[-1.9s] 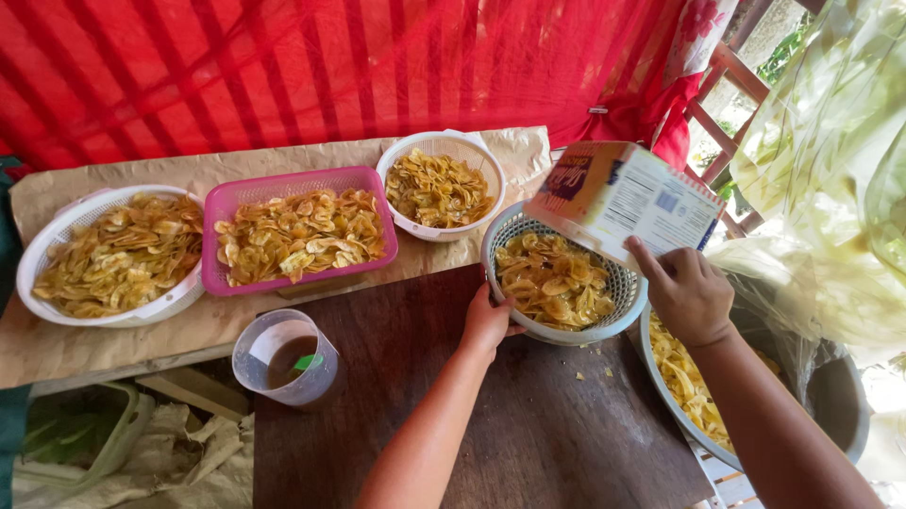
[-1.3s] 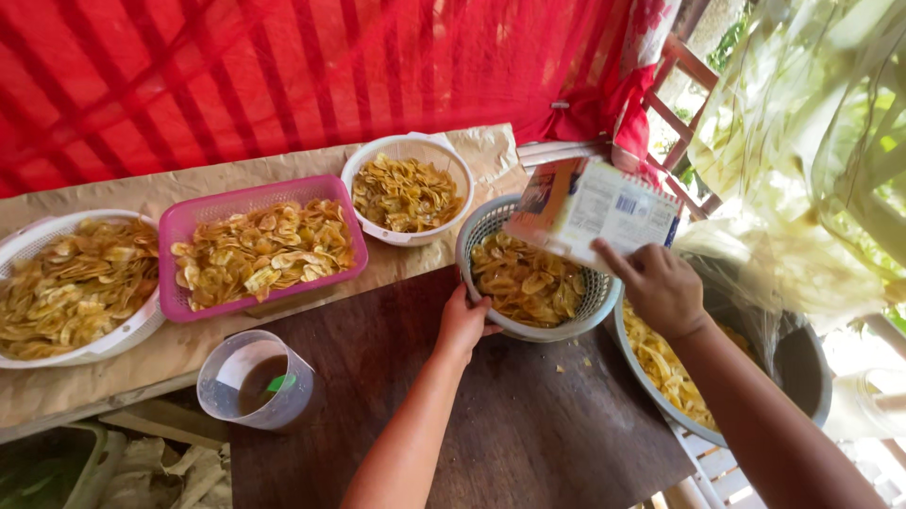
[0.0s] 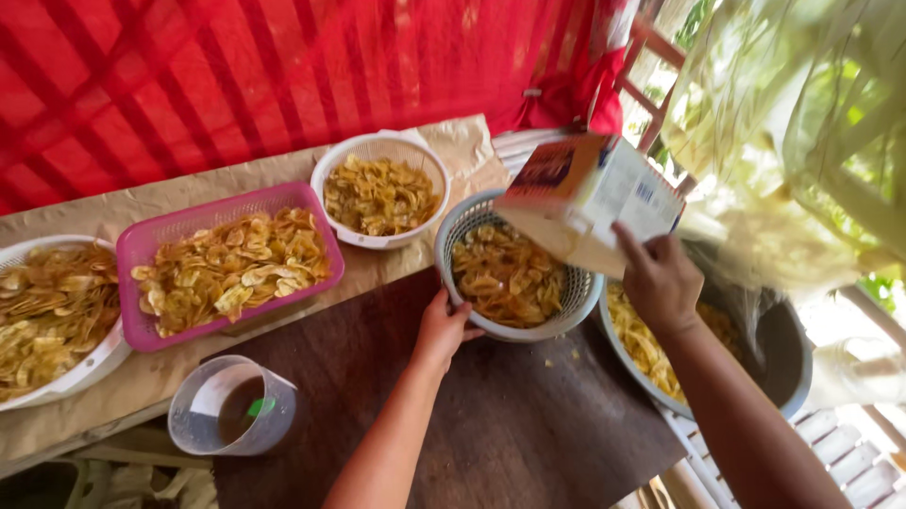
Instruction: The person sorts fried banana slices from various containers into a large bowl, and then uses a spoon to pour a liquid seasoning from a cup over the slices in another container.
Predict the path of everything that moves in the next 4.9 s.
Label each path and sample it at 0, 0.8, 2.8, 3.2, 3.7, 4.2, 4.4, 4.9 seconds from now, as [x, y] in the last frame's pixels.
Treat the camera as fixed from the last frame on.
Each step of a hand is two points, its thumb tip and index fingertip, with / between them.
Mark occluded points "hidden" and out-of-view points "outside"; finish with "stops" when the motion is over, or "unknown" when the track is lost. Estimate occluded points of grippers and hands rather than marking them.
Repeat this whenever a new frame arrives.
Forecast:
white square plastic tub: [590, 202] [386, 388] [378, 385] [383, 387] [382, 387] [401, 382] [411, 383] [413, 383]
handful of fried banana slices: hidden hidden hidden hidden [644, 326] [686, 294] [614, 284] [404, 389]
left hand: [469, 302]/[468, 284] [400, 404]/[385, 376] [342, 420]/[314, 386] [344, 418]/[314, 382] [340, 422]/[314, 386] [350, 413]/[334, 374] [359, 409]/[344, 365] [359, 407]/[347, 364]
right hand: [640, 256]/[617, 227] [469, 399]/[467, 358] [653, 351]/[658, 328] [612, 328]/[630, 299] [636, 336]/[645, 309] [674, 295]/[681, 275] [601, 294]/[597, 252] [445, 378]/[425, 345]

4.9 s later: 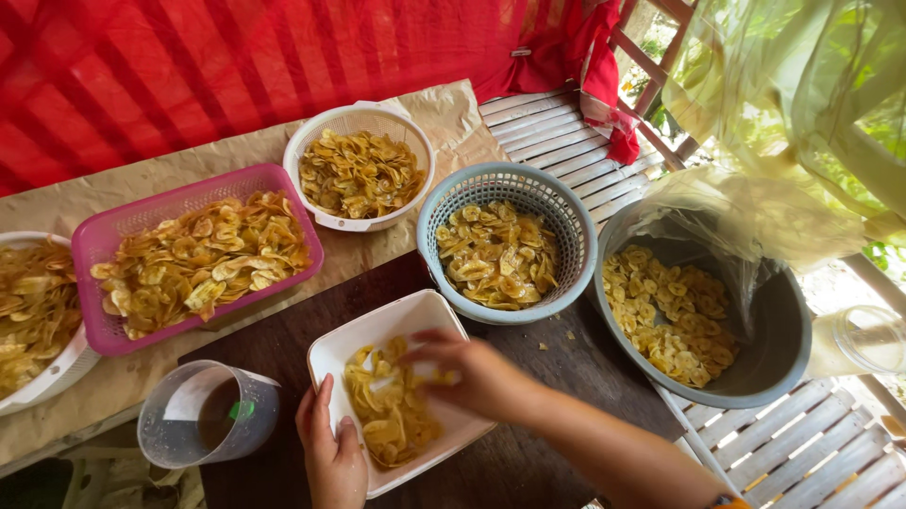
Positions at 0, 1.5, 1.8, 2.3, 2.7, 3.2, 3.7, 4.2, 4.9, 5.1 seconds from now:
right hand: [434, 392]/[411, 357] [636, 291]/[647, 267] [656, 282]/[663, 272] [619, 335]/[630, 294] [626, 347]/[630, 306] [630, 351]/[632, 313] [648, 324]/[653, 302] [620, 347]/[628, 304] [625, 354]/[622, 304] [627, 352]/[627, 304]

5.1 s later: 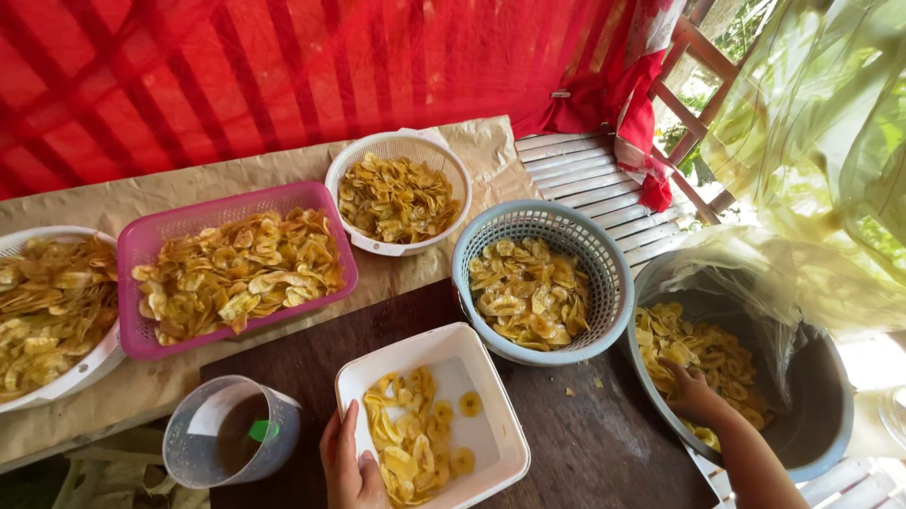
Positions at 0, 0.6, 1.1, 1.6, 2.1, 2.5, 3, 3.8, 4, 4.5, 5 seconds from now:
handful of fried banana slices: hidden [679, 370] [724, 347] [417, 429] hidden hidden hidden hidden hidden hidden hidden
right hand: [657, 403]/[658, 352] [672, 388]/[672, 361] [716, 345]/[715, 323] [453, 464]/[412, 405] [673, 296]/[680, 292] [630, 318]/[636, 303] [666, 413]/[681, 368] [678, 418]/[683, 371] [694, 403]/[695, 365] [689, 404]/[701, 372] [675, 425]/[692, 377]

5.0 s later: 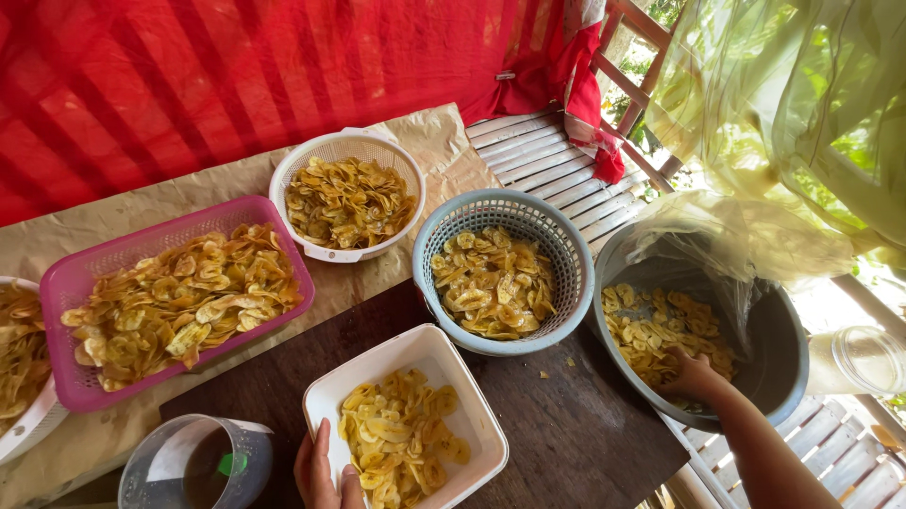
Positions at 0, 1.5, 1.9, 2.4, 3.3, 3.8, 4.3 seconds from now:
white square plastic tub: [405, 421] [403, 422] [400, 422] [414, 428] [386, 427] [386, 428] [392, 423]
handful of fried banana slices: [662, 370] [623, 291] [385, 429] hidden hidden hidden hidden
handful of fried banana slices: hidden hidden hidden hidden [646, 336] [683, 306] [407, 402]
left hand: [349, 474]/[326, 428] [351, 471]/[325, 427] [347, 464]/[325, 418] [353, 495]/[339, 425] [333, 493]/[309, 439] [333, 493]/[309, 436] [338, 470]/[314, 423]
right hand: [649, 392]/[661, 343] [626, 331]/[599, 275] [412, 467]/[371, 389] [644, 325]/[643, 311] [642, 348]/[637, 327] [690, 307]/[686, 284] [430, 426]/[398, 389]

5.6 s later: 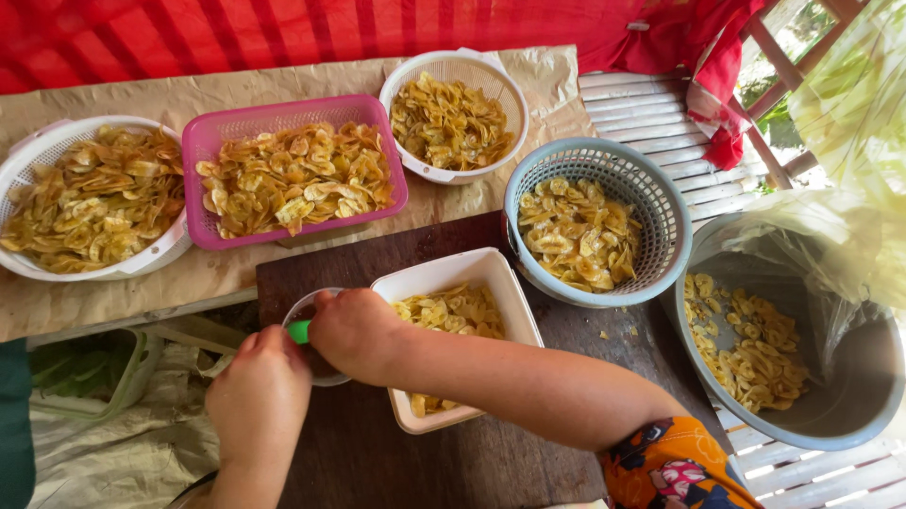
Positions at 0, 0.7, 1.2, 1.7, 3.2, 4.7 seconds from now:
clear plastic measuring cup: [320, 336] [336, 347] [316, 350] [323, 347] [341, 368] [335, 361]
green measuring scoop: [299, 332] [339, 347] [365, 328] [501, 323] [367, 360] [338, 362]
left hand: [284, 341]/[281, 352] [293, 350]/[289, 362] [273, 353]/[272, 366] [278, 349]/[277, 359] [295, 363]/[289, 377] [297, 356]/[292, 373]
right hand: [347, 344]/[344, 338] [386, 326]/[383, 324] [444, 305]/[437, 310] [563, 345]/[553, 332] [436, 343]/[429, 346] [366, 371]/[361, 369]

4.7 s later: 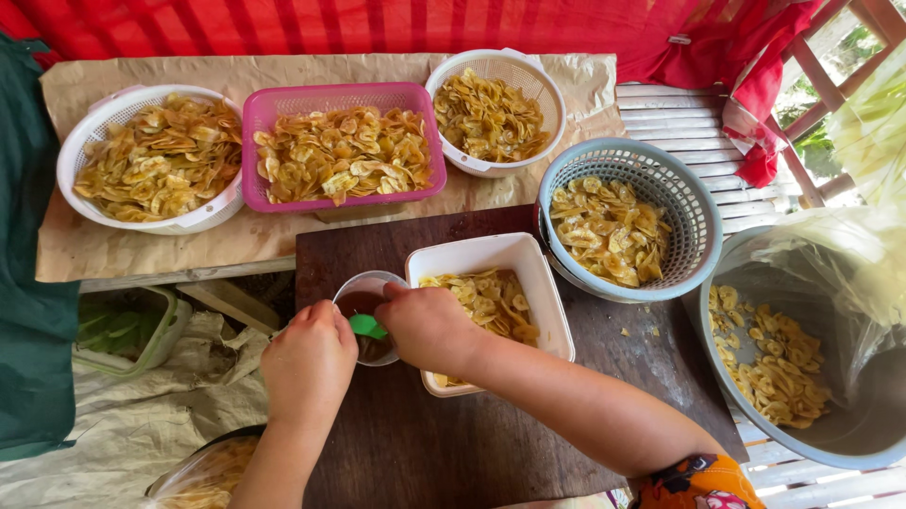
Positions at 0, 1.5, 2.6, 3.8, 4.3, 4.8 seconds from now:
white square plastic tub: [488, 311] [488, 311] [486, 324] [494, 314] [500, 316] [502, 328]
clear plastic measuring cup: [371, 318] [349, 304] [334, 295] stops
green measuring scoop: [368, 327] [500, 299] [344, 304] stops
left hand: [336, 312]/[330, 328] [307, 296]/[306, 304] [422, 351]/[401, 326] [421, 353]/[414, 322] [423, 355]/[416, 326] [427, 364]/[418, 333]
right hand: [397, 333]/[391, 331] [569, 335]/[556, 316] [549, 328]/[558, 293] [575, 336]/[587, 291] [577, 336]/[585, 289] [580, 344]/[588, 294]

